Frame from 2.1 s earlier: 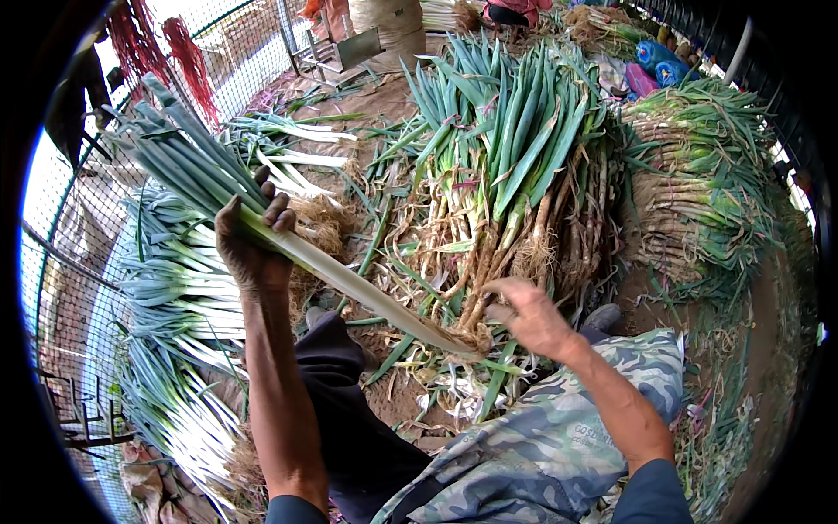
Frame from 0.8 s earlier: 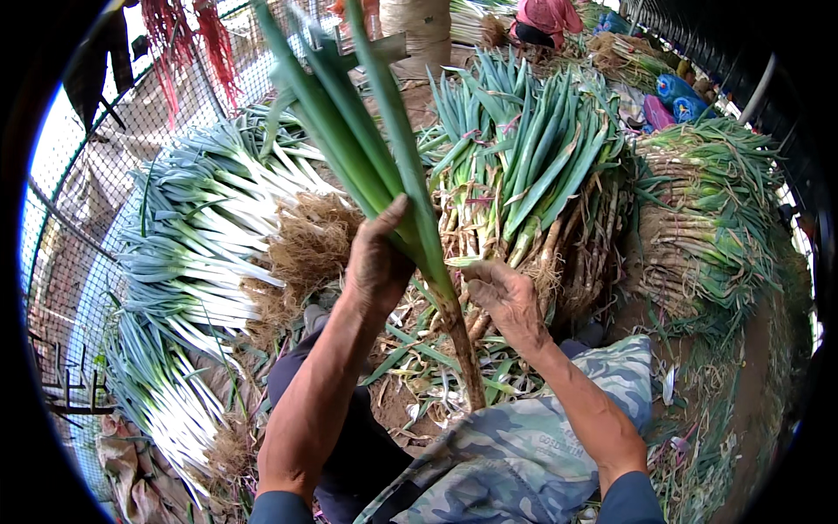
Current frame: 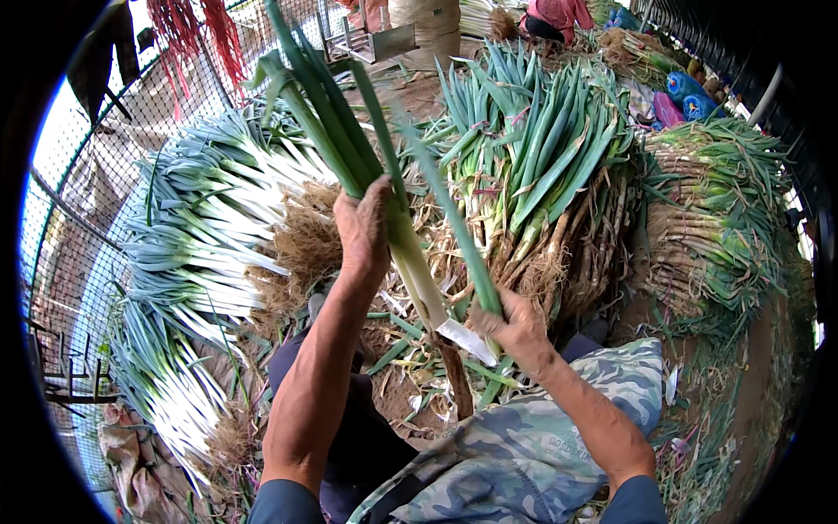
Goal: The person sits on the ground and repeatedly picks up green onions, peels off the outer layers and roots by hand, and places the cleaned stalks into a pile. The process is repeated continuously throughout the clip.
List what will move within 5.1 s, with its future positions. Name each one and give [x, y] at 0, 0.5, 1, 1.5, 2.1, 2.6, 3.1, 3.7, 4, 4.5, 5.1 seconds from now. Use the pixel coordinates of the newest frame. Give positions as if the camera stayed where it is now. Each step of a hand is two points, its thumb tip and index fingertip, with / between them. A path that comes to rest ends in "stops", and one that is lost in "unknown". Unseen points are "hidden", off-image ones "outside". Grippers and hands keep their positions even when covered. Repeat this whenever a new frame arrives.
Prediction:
thick double-stalked green onion: [397, 229] [400, 210] [338, 196] [305, 211] [399, 206] [454, 217] [451, 224] [441, 225] [401, 209] [378, 199] [328, 205]
left hand: [390, 177]/[393, 185] [419, 187]/[411, 187] [351, 164]/[342, 163] [300, 177]/[284, 181] [407, 190]/[400, 179] [464, 218]/[461, 194] [461, 217]/[452, 202] [452, 214]/[440, 199] [413, 190]/[408, 184] [393, 179]/[395, 186] [330, 167]/[327, 178]
right hand: [472, 314]/[469, 303] [454, 327]/[455, 316] [483, 371]/[489, 358] [702, 356]/[703, 360] [527, 293]/[529, 276] [468, 287]/[477, 273] [511, 256]/[508, 256] [492, 294]/[503, 289] [518, 295]/[520, 298] [482, 334]/[491, 326] [478, 440]/[487, 436]

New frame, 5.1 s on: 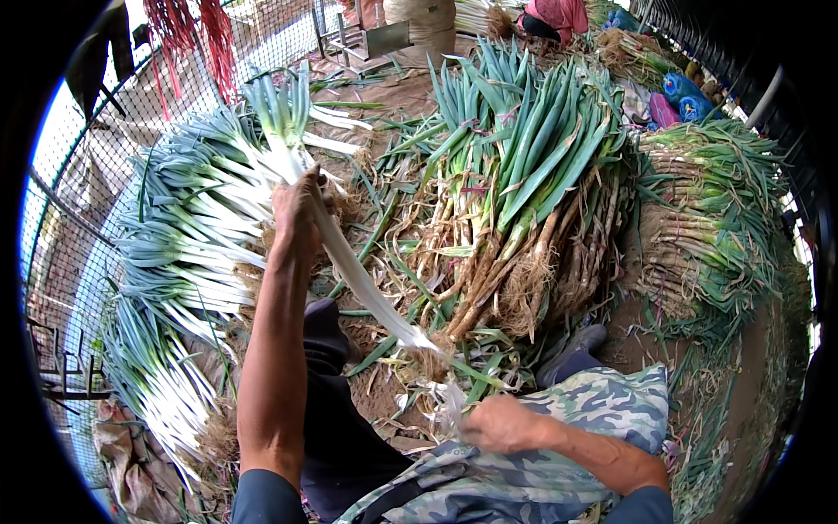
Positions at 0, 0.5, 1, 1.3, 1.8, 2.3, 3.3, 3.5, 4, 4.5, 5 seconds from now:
thick double-stalked green onion: [312, 203] [335, 210] [307, 206] [339, 204] [369, 197] [370, 195] [417, 197] [416, 201] [366, 199] [351, 207] [361, 214]
left hand: [314, 165]/[312, 176] [327, 168]/[334, 172] [303, 166]/[304, 175] [344, 167]/[339, 177] [367, 162]/[371, 176] [368, 164]/[379, 162] [446, 215]/[436, 203] [441, 209]/[428, 197] [382, 182]/[373, 179] [357, 183]/[352, 183] [361, 178]/[355, 181]
right hand: [461, 440]/[471, 436] [460, 370]/[458, 351] [477, 420]/[488, 420] [467, 350]/[471, 327] [451, 352]/[456, 325] [444, 377]/[435, 349] [475, 299]/[478, 287] [475, 305]/[478, 300] [438, 402]/[447, 391] [454, 515]/[457, 500] [460, 386]/[456, 374]

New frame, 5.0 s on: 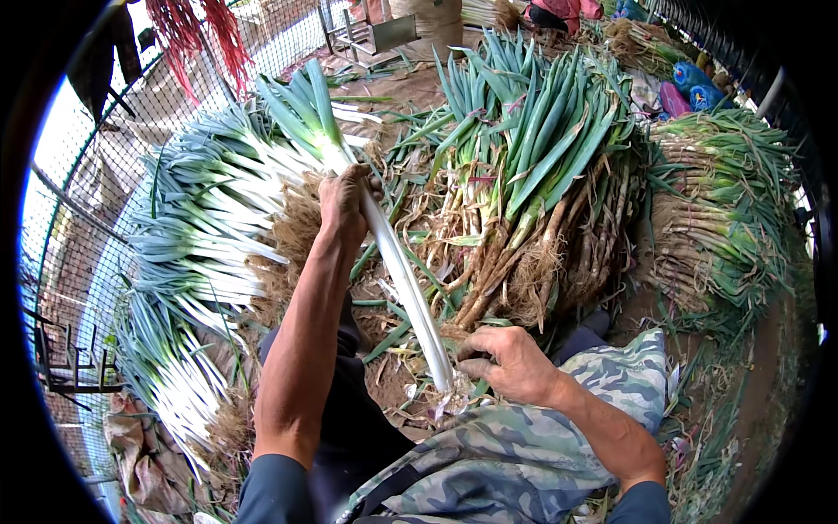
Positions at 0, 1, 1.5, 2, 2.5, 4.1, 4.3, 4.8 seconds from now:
thick double-stalked green onion: [367, 203] [365, 190] [505, 225] [460, 190] [470, 204] [155, 256] [135, 261] hidden
left hand: [366, 167]/[361, 171] [375, 167]/[372, 168] [494, 259]/[494, 237] [452, 211]/[451, 193] [435, 219]/[439, 197] [144, 238]/[155, 231] [98, 239]/[116, 228] [369, 180]/[370, 163]
right hand: [463, 374]/[459, 362] [497, 351]/[496, 340] [544, 235]/[542, 217] [557, 242]/[548, 239] [536, 257]/[539, 251] [502, 312]/[507, 299] [499, 322]/[503, 309] [479, 337]/[480, 324]

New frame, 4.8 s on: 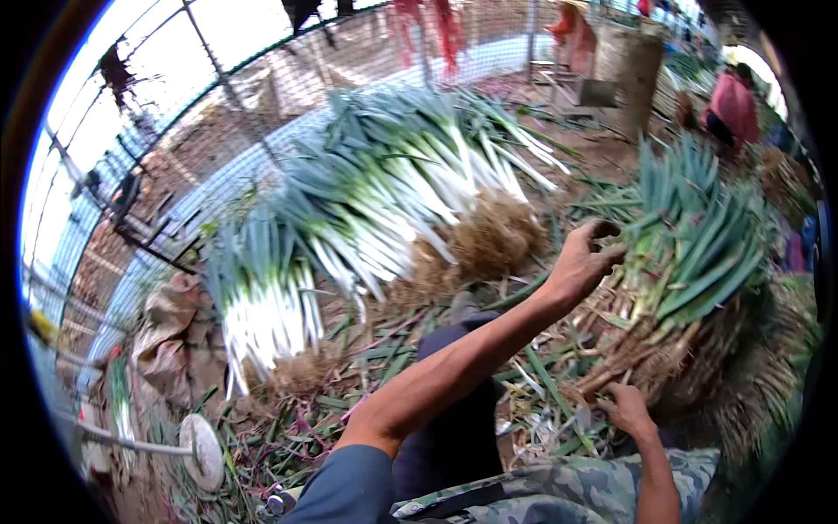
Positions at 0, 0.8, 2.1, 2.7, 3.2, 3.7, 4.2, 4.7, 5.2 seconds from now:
thin curved green onion: hidden hidden [615, 272] [637, 267] [658, 269] [619, 270] [628, 292] [611, 257] [598, 246]
left hand: [623, 248]/[619, 232] [629, 279]/[625, 273] [623, 277]/[623, 268] [635, 286]/[626, 294] [641, 298]/[634, 285] [637, 281]/[630, 280] [644, 309]/[635, 307] [626, 267]/[615, 264] [614, 241]/[605, 243]
right hand: [599, 404]/[603, 394] [509, 464]/[513, 459] [608, 379]/[617, 365] [636, 372]/[630, 368] [658, 365]/[659, 351] [642, 367]/[659, 344] [639, 359]/[640, 359] [567, 433]/[568, 423] [599, 384]/[612, 363]

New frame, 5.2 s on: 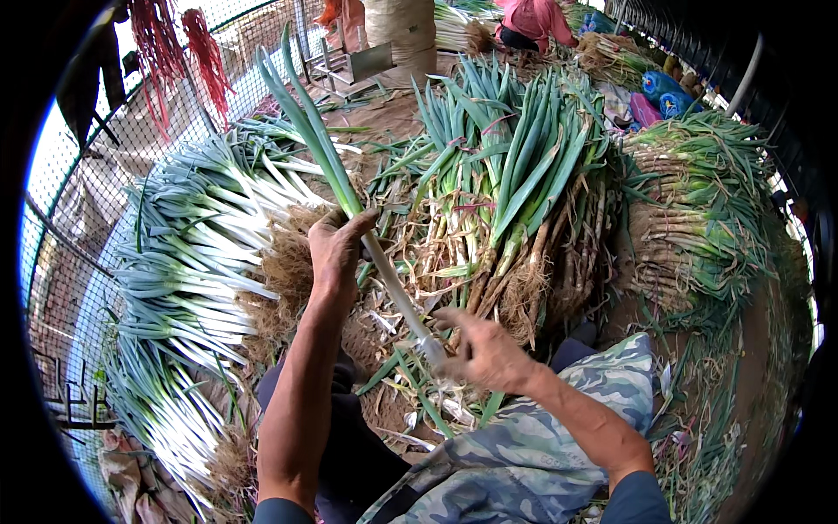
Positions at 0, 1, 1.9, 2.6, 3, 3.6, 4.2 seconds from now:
thin curved green onion: [360, 225] [349, 227] [319, 234] [162, 312] [124, 446] hidden hidden
left hand: [373, 212]/[370, 217] [357, 201]/[368, 207] [303, 195]/[319, 195] [155, 301]/[171, 282] [98, 416]/[97, 425] [384, 226]/[376, 209] [399, 247]/[397, 236]
right hand: [434, 360]/[446, 327] [483, 358]/[478, 347] [480, 406]/[477, 403] [483, 398]/[485, 386] [477, 399]/[476, 385] [475, 376]/[469, 362] [526, 264]/[549, 247]

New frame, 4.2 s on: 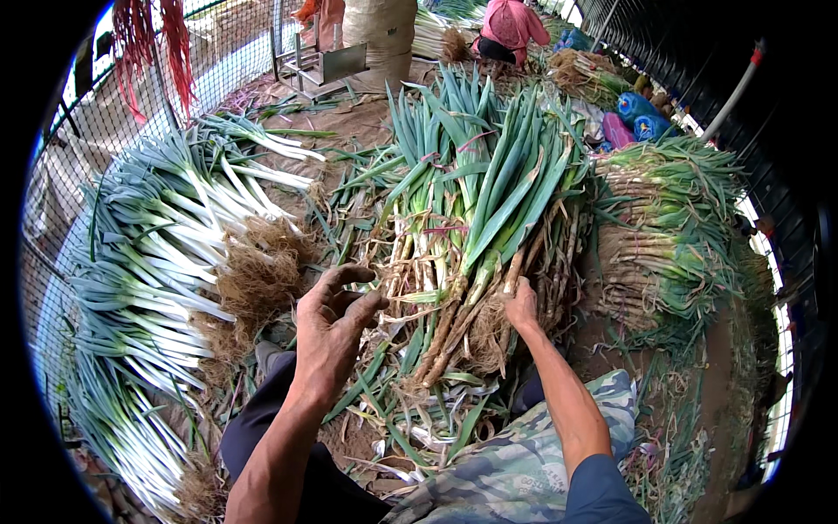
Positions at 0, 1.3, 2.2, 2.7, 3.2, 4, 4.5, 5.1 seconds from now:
large leafy green onion: [521, 249] [419, 220] [418, 209] [401, 235] [409, 251] [391, 249] [378, 247] [364, 258]
left hand: [377, 292]/[373, 275] [446, 311]/[443, 272] [441, 329]/[439, 320] [338, 221]/[296, 191] [386, 304]/[384, 317] [397, 328]/[391, 341] [351, 239]/[368, 237] [338, 251]/[348, 248]
right hand: [498, 291]/[521, 273] [422, 399]/[423, 388] [481, 368]/[460, 379] [485, 387]/[471, 392] [478, 369]/[475, 373] [486, 371]/[479, 370] [491, 389]/[471, 396] [469, 384]/[449, 404]

